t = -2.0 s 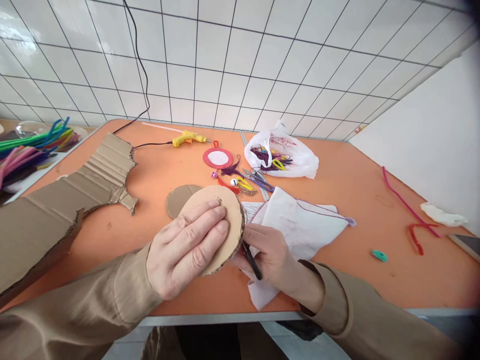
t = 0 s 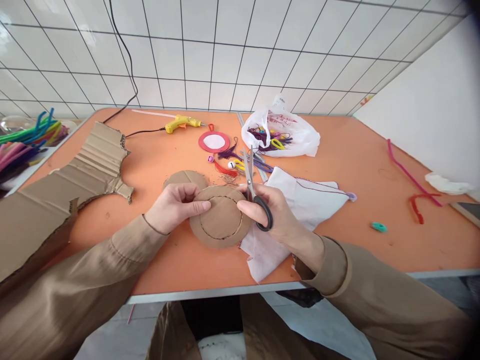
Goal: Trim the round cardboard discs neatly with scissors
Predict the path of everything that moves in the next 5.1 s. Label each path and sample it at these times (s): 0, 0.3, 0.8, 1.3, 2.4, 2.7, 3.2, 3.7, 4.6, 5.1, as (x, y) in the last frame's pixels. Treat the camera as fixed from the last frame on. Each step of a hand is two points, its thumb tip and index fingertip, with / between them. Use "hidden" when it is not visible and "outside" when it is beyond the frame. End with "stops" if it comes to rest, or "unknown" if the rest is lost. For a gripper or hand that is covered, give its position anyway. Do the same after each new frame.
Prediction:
round cardboard disc with a scored inner circle: (221, 216) (224, 206) (216, 220) (209, 216) (207, 219) (207, 219) (206, 220) (205, 219) (206, 223) (206, 223)
black-handled scissors: (251, 192) (257, 189) (260, 190) (255, 200) (244, 220) (245, 221) (247, 223) (244, 223) stops
left hand: (219, 205)/(205, 208) (219, 206)/(211, 200) (217, 210)/(214, 210) (213, 199)/(213, 199) (211, 215)/(221, 200) (209, 216)/(218, 201) (214, 219)/(223, 203) (213, 223)/(224, 208) (214, 227)/(226, 214) (216, 230)/(228, 216)
right hand: (235, 202)/(238, 203) (237, 202)/(248, 206) (241, 206)/(238, 196) (237, 217)/(230, 197) (231, 234)/(223, 205) (231, 235)/(226, 209) (235, 234)/(229, 214) (235, 234)/(230, 215) (233, 241)/(228, 217) (237, 237)/(233, 221)

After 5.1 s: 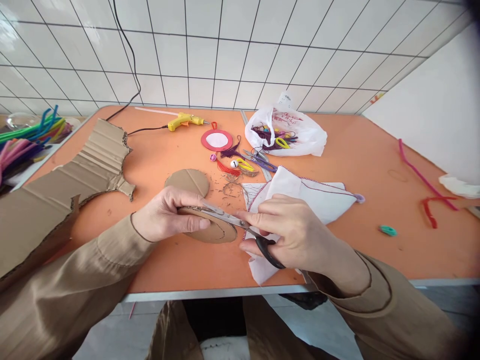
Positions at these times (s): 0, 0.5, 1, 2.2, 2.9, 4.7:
round cardboard disc with a scored inner circle: (208, 223) (203, 216) (202, 214) (188, 195) (202, 195) (216, 218)
black-handled scissors: (247, 227) (247, 210) (253, 196) (206, 177) (221, 180) (246, 181)
left hand: (217, 230)/(230, 216) (214, 213)/(222, 204) (210, 200)/(211, 199) (183, 180)/(183, 182) (195, 176)/(196, 179) unknown
right hand: (239, 238)/(235, 221) (234, 223)/(229, 201) (237, 213)/(227, 192) (239, 187)/(233, 174) (240, 190)/(225, 162) (229, 203)/(230, 186)

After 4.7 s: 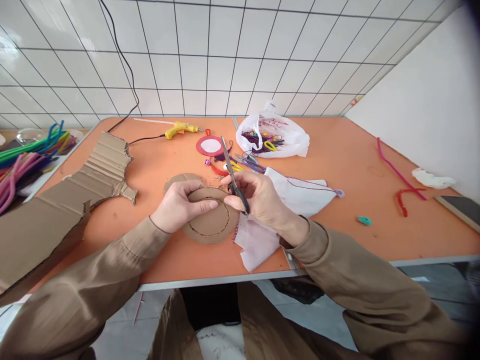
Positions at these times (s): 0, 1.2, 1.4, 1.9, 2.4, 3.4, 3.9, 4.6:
round cardboard disc with a scored inner circle: (210, 215) (215, 202) (216, 198) (211, 204) (211, 198) (212, 206) (213, 203) (210, 226)
black-handled scissors: (234, 182) (252, 173) (254, 170) (245, 180) (248, 178) (242, 183) (246, 179) (228, 201)
right hand: (220, 202)/(222, 187) (233, 191)/(237, 178) (235, 187)/(239, 175) (230, 195)/(232, 183) (229, 196)/(235, 183) (228, 200)/(229, 187) (231, 196)/(232, 185) (222, 219)/(222, 209)

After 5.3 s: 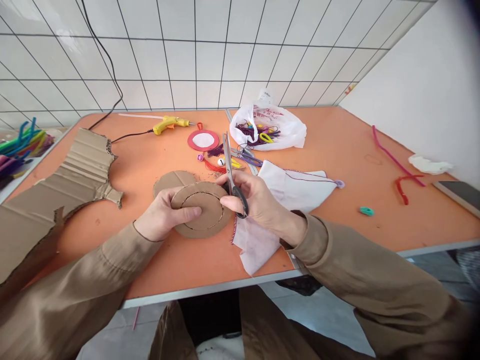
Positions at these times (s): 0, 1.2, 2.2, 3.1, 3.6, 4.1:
round cardboard disc with a scored inner circle: (202, 209) (181, 181) (178, 182) (178, 181) (179, 182) (181, 184)
black-handled scissors: (231, 182) (236, 181) (226, 197) stops
left hand: (205, 211)/(209, 194) (180, 181)/(179, 167) (183, 184)/(181, 169) (175, 177)/(176, 168) (176, 178)/(178, 171) (175, 178)/(179, 171)
right hand: (216, 201)/(221, 190) (223, 199)/(223, 183) (218, 216)/(229, 214) (218, 215)/(246, 208) (223, 209)/(251, 207) (228, 205)/(250, 210)

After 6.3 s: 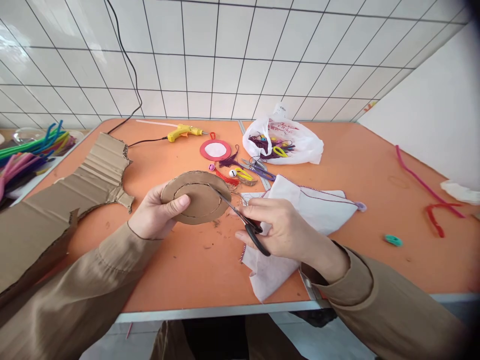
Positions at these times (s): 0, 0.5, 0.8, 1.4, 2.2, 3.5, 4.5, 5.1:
round cardboard disc with a scored inner circle: (196, 197) (195, 197) (195, 196) (183, 187) (188, 189) (191, 196) (196, 207) (200, 207)
left hand: (195, 194)/(202, 185) (195, 192)/(199, 182) (194, 191)/(196, 182) (180, 180)/(179, 172) (184, 192)/(190, 170) (200, 203)/(201, 187) (194, 211)/(217, 195) (179, 176)/(195, 182)
right hand: (237, 230)/(255, 235) (237, 230)/(253, 232) (236, 229)/(255, 230) (234, 234)/(249, 235) (236, 237)/(231, 229) (231, 239)/(238, 237) (229, 231)/(245, 231) (234, 221)/(230, 210)

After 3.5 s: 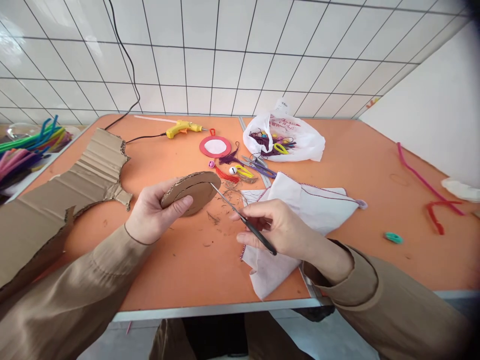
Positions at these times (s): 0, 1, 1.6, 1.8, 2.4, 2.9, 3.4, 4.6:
round cardboard disc with a scored inner circle: (191, 193) (196, 204) (199, 204) (195, 219) (184, 197) (183, 195) (187, 204) (191, 209)
black-handled scissors: (242, 218) (240, 214) (241, 212) (238, 218) (248, 205) (238, 221) (240, 223) (243, 225)
left hand: (200, 200)/(201, 184) (193, 208)/(218, 192) (178, 172)/(195, 179) (188, 187)/(193, 174) (172, 173)/(168, 159) (181, 179)/(174, 161) (193, 188)/(190, 172) (195, 193)/(199, 183)
right hand: (231, 237)/(239, 235) (229, 228)/(246, 229) (234, 218)/(230, 208) (233, 223)/(229, 214) (237, 217)/(233, 205) (234, 249)/(227, 232) (233, 248)/(229, 234) (237, 238)/(255, 249)

